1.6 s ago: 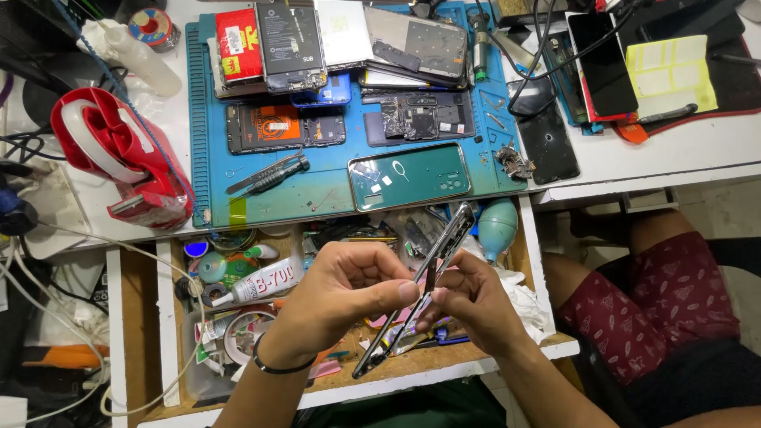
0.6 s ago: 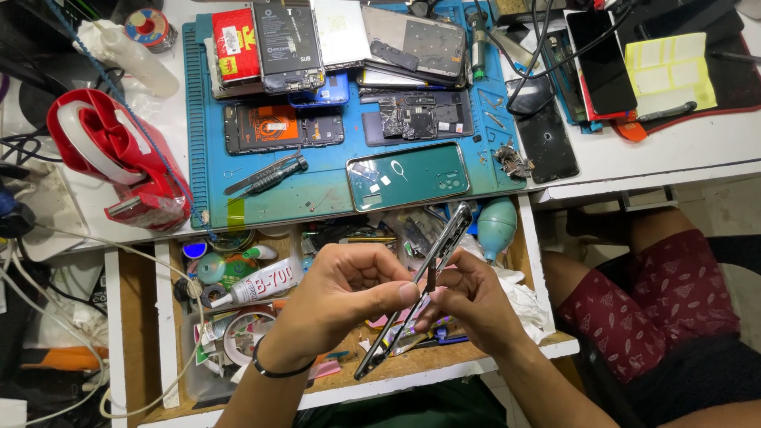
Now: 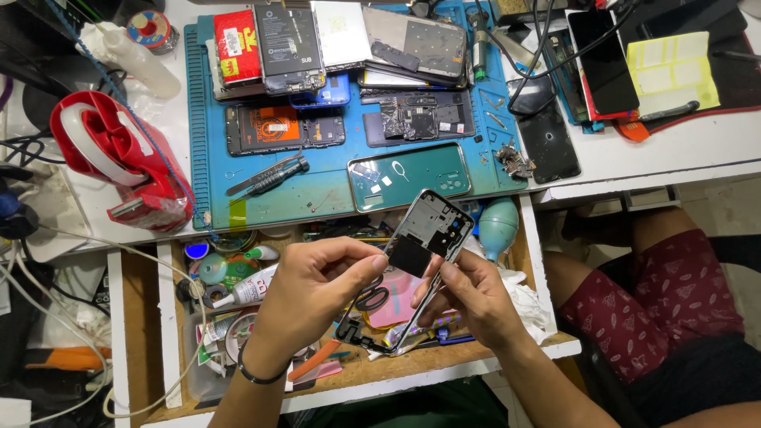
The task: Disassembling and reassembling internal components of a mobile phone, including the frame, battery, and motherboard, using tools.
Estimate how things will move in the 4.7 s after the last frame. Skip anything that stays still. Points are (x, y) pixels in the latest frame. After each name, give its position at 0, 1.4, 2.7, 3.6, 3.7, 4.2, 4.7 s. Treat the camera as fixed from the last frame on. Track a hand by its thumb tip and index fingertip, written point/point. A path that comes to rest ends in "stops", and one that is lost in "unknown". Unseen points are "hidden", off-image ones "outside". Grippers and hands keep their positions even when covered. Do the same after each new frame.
hollow phone mid-frame: (405, 272) (443, 285) (433, 288) (429, 294) (429, 294) (431, 295) (451, 239)
left hand: (383, 260)/(388, 271) (402, 314)/(398, 310) (407, 277)/(413, 267) (412, 282)/(413, 276) (411, 281)/(412, 279) (413, 281)/(414, 281) (392, 255)/(394, 229)
right hand: (444, 267)/(429, 276) (453, 247)/(412, 270) (444, 296)/(434, 222) (445, 308)/(430, 221) (445, 309)/(429, 221) (449, 307)/(427, 221) (442, 238)/(439, 184)

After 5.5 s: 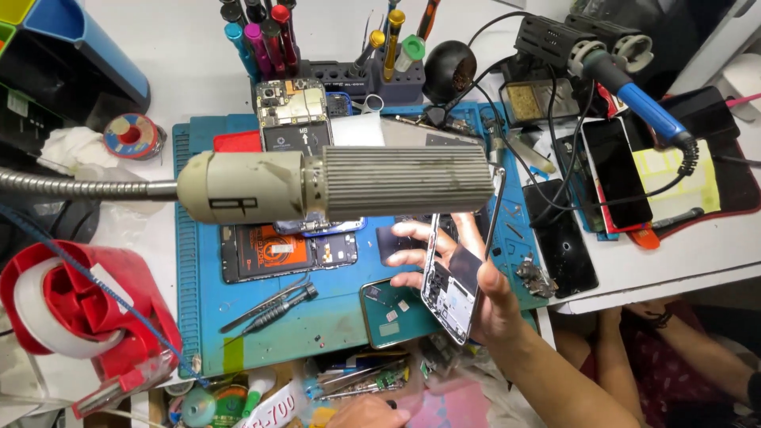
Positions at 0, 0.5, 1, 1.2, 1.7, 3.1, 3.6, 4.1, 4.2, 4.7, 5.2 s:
hollow phone mid-frame: (461, 247) (443, 255) (471, 256) (511, 277) (573, 346) (639, 345) (643, 346) (611, 348) (583, 355) (432, 372) (432, 374)
right hand: (484, 274)/(449, 230) (456, 269)/(401, 256) (482, 287)/(452, 229) (533, 320)/(494, 212) (608, 392)/(558, 274) (676, 378)/(634, 298) (682, 379)/(637, 296) (663, 384)/(592, 284) (639, 395)/(559, 283) (465, 413)/(414, 296) (460, 413)/(418, 302)

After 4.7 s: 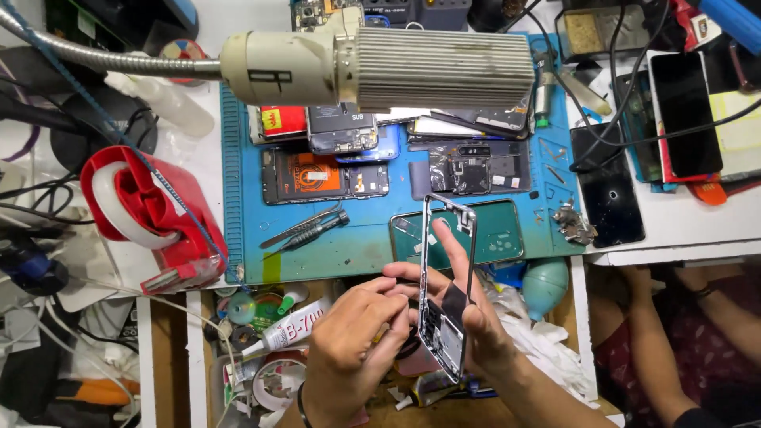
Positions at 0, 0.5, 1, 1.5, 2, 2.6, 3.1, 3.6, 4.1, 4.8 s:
hollow phone mid-frame: (446, 285) (446, 289) (444, 292) (442, 298) stops
thin metal needle tool: hidden (379, 287) (378, 292) (371, 298) (374, 297) (374, 297) (375, 297) (376, 297) (408, 309) (373, 298)
left hand: (409, 309)/(407, 301) (415, 307)/(412, 299) (412, 306)/(411, 304) (412, 308)/(408, 313) (409, 305)/(406, 317) (409, 305)/(407, 308) (406, 305)/(408, 305) (415, 307)/(410, 306) (414, 313)/(414, 301) (411, 306)/(401, 319)
right hand: (472, 312)/(436, 222) (468, 315)/(440, 229) (464, 318)/(436, 231) (463, 325)/(433, 235) (463, 326)/(435, 235) (462, 326)/(434, 234) (463, 326)/(435, 234) (467, 325)/(435, 235) (470, 326)/(437, 233) (463, 328)/(433, 235)

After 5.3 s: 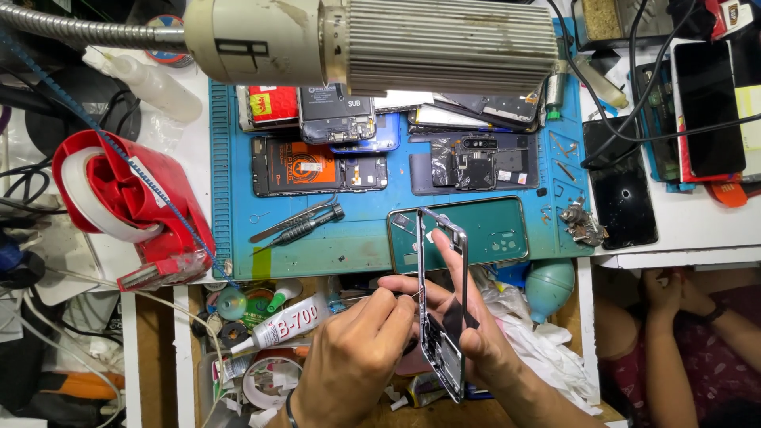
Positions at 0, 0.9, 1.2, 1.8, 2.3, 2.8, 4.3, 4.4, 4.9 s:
hollow phone mid-frame: (442, 303) (442, 304) (448, 301) (454, 307) (462, 326) (442, 311) stops
thin metal needle tool: (371, 297) (372, 297) (409, 313) (370, 297) hidden hidden hidden hidden hidden
left hand: (413, 307)/(399, 322) (411, 306)/(400, 319) (411, 318)/(408, 309) (353, 299)/(349, 283) (333, 284)/(328, 272) (390, 307)/(391, 302) (401, 306)/(399, 299) stops
right hand: (467, 336)/(435, 233) (463, 336)/(434, 234) (473, 332)/(439, 230) (484, 346)/(442, 231) (498, 367)/(438, 243) (434, 340)/(435, 238) (462, 341)/(432, 236) stops

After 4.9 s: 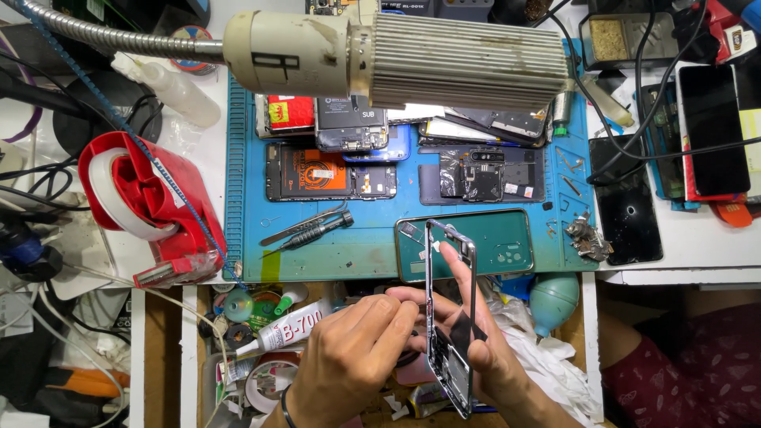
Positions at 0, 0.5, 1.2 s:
left hand: (413, 313)/(409, 305) (414, 315)/(408, 311) (372, 313)/(372, 298)

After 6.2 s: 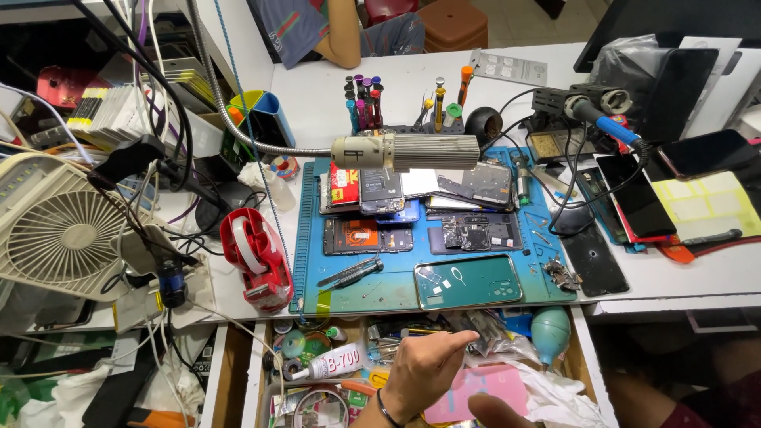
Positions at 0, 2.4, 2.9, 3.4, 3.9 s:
hollow phone mid-frame: hidden hidden hidden (573, 400) (526, 326)
left hand: (462, 342)/(474, 335) (466, 344)/(478, 337) (468, 342)/(481, 337) (453, 332)/(464, 324) (467, 380)/(453, 339)

